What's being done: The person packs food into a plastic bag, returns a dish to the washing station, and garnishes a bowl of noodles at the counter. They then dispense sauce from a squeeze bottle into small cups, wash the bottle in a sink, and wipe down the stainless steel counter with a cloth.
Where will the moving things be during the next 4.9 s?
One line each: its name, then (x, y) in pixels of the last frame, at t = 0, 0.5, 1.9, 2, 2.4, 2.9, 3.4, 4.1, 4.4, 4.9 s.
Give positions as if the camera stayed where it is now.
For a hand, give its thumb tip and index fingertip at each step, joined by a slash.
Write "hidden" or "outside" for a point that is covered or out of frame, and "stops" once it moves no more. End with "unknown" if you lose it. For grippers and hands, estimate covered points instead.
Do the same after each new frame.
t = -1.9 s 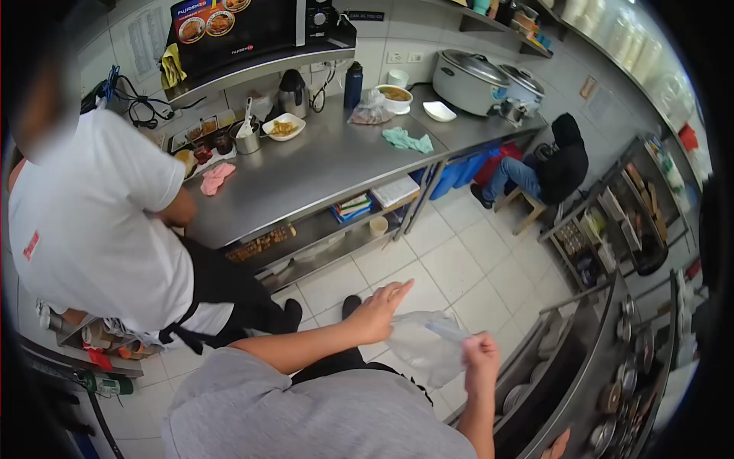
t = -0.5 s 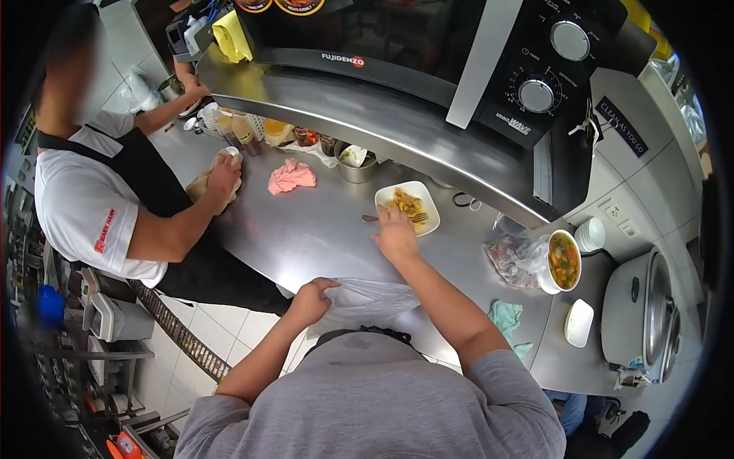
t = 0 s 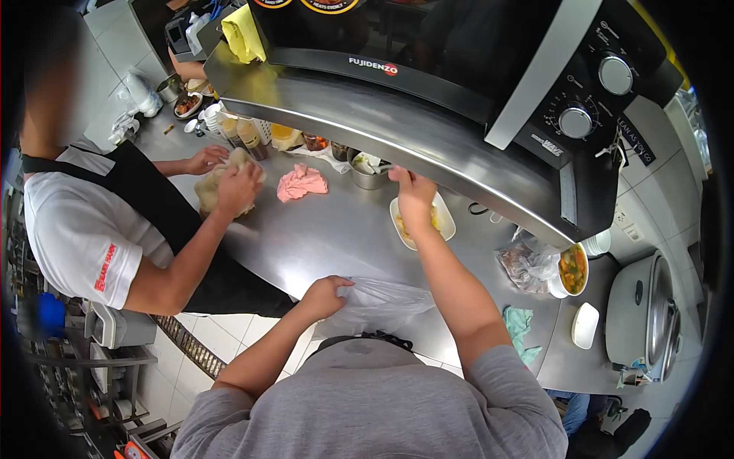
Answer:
small clear plastic bag: (381, 305) (384, 282) (435, 288) (448, 296) (490, 318) (488, 298) (466, 297) (385, 304) (443, 275) (412, 253)
white square bowl with yellow sauce: (423, 219) (423, 219) (448, 269) (461, 275) (557, 317) (587, 328) stops
left hand: (342, 302)/(351, 285) (358, 263)/(372, 249) (397, 271)/(420, 243) (409, 278)/(432, 255) (454, 309)/(475, 293) (437, 295)/(459, 266) (443, 325)/(458, 290) (407, 299)/(408, 297) (436, 286)/(448, 283) (407, 248)/(408, 241)
right hand: (398, 168)/(398, 165) (433, 274)/(431, 264) (480, 288)/(487, 269) (487, 298)/(493, 288) (542, 341)/(538, 337) (584, 347)/(581, 347) (450, 303)/(460, 278) (451, 267)/(448, 265) (407, 310)/(404, 303) (411, 266)/(416, 254)

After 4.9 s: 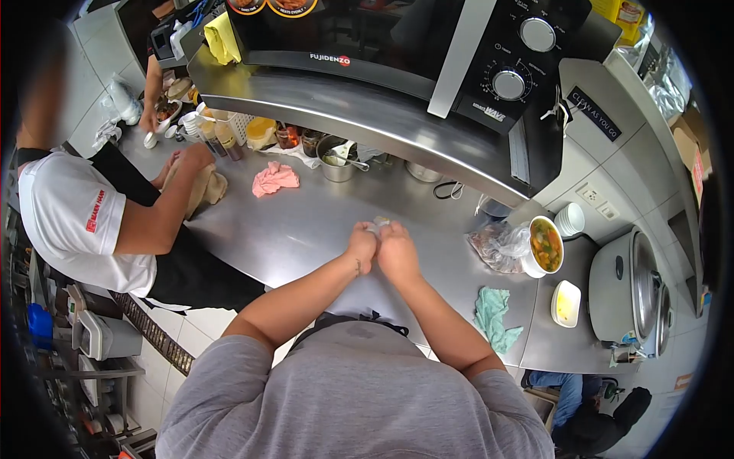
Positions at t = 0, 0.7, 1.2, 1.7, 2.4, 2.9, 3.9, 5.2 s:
small clear plastic bag: (377, 232) (383, 265) (421, 254) (428, 293) (440, 282) (440, 282) (440, 282) hidden
large clear plastic bag with blue print and dark food: (500, 246) (500, 246) (500, 246) (500, 246) (504, 253) (507, 247) (507, 262) (519, 263)
left hand: (374, 230)/(375, 224) (380, 245)/(383, 250) (410, 268)/(414, 259) (430, 275)/(428, 277) (514, 249)/(513, 234) (549, 229)/(543, 223) (497, 243)/(512, 233) (540, 288)/(567, 276)
right hand: (378, 245)/(382, 233) (383, 256)/(388, 245) (424, 251)/(429, 246) (430, 283)/(434, 281) (543, 234)/(542, 226) (554, 245)/(561, 239) (561, 279)/(567, 275) (536, 262)/(542, 254)

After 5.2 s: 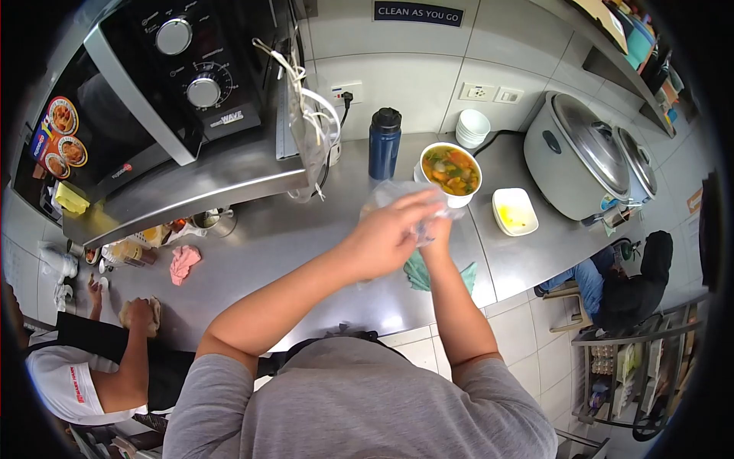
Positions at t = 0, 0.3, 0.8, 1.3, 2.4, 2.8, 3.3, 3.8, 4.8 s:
white square bowl with yellow sauce: (515, 211) (515, 211) (515, 211) (515, 211) (269, 375) outside outside (109, 449) (64, 406)
large clear plastic bag with blue print and dark food: (411, 212) (460, 142) (433, 121) (433, 121) hidden hidden hidden hidden hidden
left hand: (410, 240)/(438, 208) (338, 257)/(355, 229) (305, 281)/(313, 259) (352, 293)/(363, 276) (239, 441)/(230, 425) outside outside outside (94, 440)/(95, 441)
right hand: (414, 205)/(418, 192) (466, 114)/(468, 111) (458, 107)/(477, 98) (514, 228)/(508, 228) (298, 383)/(284, 368) outside outside (106, 441)/(109, 442) (62, 400)/(64, 401)

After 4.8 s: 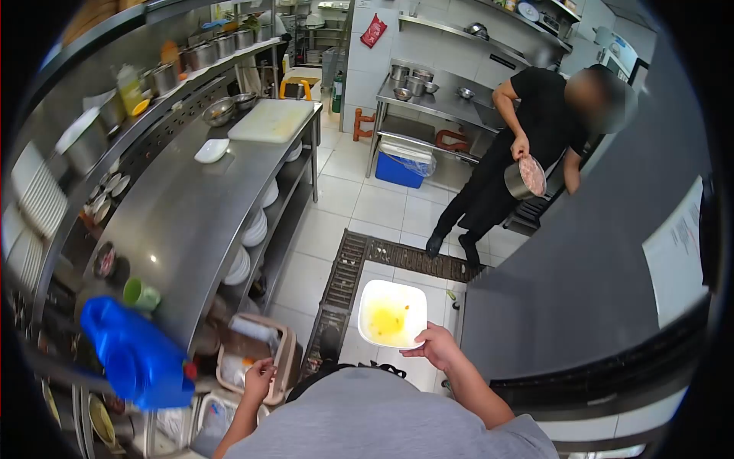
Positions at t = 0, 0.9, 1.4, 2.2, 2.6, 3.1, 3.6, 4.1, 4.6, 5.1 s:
white square bowl with yellow sauce: (392, 314) (373, 93) (366, 68) (325, 48) (318, 42) (311, 35) (322, 32) (327, 26) (346, 29) (368, 27)
left hand: (275, 366)/(274, 358) (323, 131)/(321, 133) (345, 63)/(345, 64) (302, 48)/(301, 49) (289, 60)/(288, 62) (276, 68)/(274, 70) (297, 37)/(297, 38) (299, 48)/(298, 49) (320, 39)/(320, 40) (321, 38)/(320, 39)
right hand: (419, 338)/(410, 328) (386, 99)/(383, 102) (374, 71)/(372, 74) (332, 49)/(330, 52) (323, 44)/(322, 46) (315, 37)/(314, 39) (324, 34)/(324, 35) (328, 29)/(328, 30) (345, 31)/(346, 33) (367, 29)/(368, 30)

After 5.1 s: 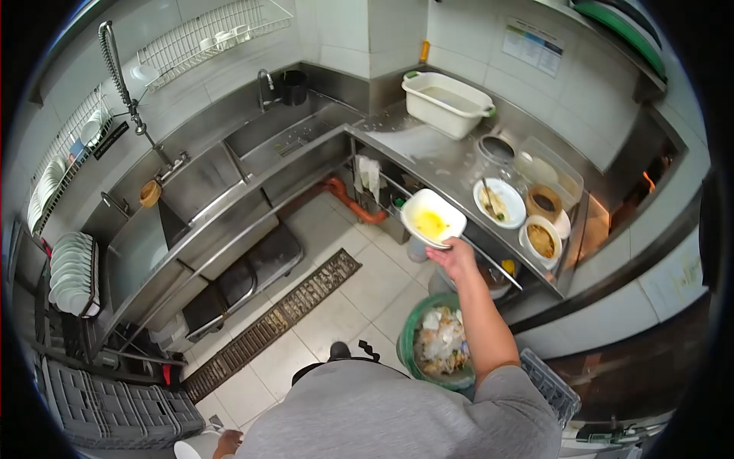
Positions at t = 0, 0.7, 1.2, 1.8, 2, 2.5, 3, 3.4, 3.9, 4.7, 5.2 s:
white square bowl with yellow sauce: (432, 218) (433, 146) hidden hidden hidden (441, 145) (441, 145) (441, 145) hidden hidden hidden
left hand: (238, 428)/(240, 430) (258, 303)/(256, 306) (245, 350)/(256, 360) (270, 411)/(278, 410) (273, 385)/(282, 383) (241, 426)/(251, 430) unknown
right hand: (445, 241)/(437, 238) (432, 156)/(434, 157) (212, 220)/(211, 225) (154, 252)/(153, 253) (165, 257)/(165, 257) (172, 401)/(174, 404) outside unknown

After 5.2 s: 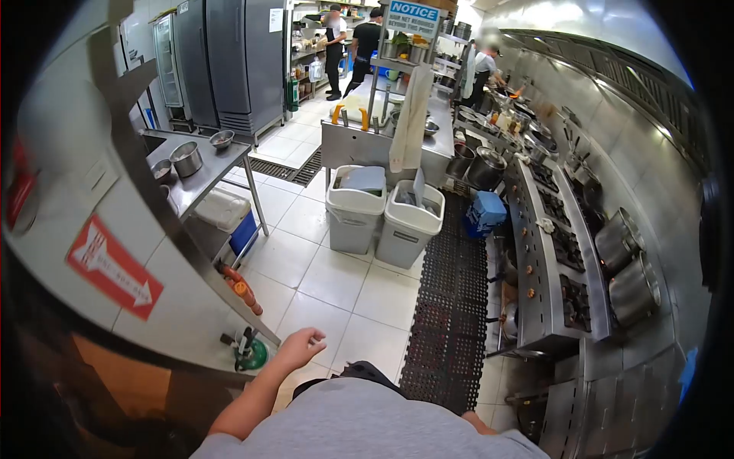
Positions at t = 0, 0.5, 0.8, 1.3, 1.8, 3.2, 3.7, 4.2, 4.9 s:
left hand: (325, 345)/(321, 338) (289, 221)/(285, 223) (260, 183)/(257, 186) (289, 106)/(288, 108) (281, 93)/(280, 96) (306, 67)/(305, 69) (329, 33)/(330, 34) (330, 29)/(332, 31) (335, 31)/(336, 32)
right hand: (457, 429)/(459, 432) (379, 219)/(383, 222) (306, 139)/(304, 139) (312, 94)/(311, 96) (320, 91)/(321, 91) (349, 91)/(349, 94) (350, 59)/(350, 60) (354, 72)/(356, 73) (347, 48)/(347, 49)

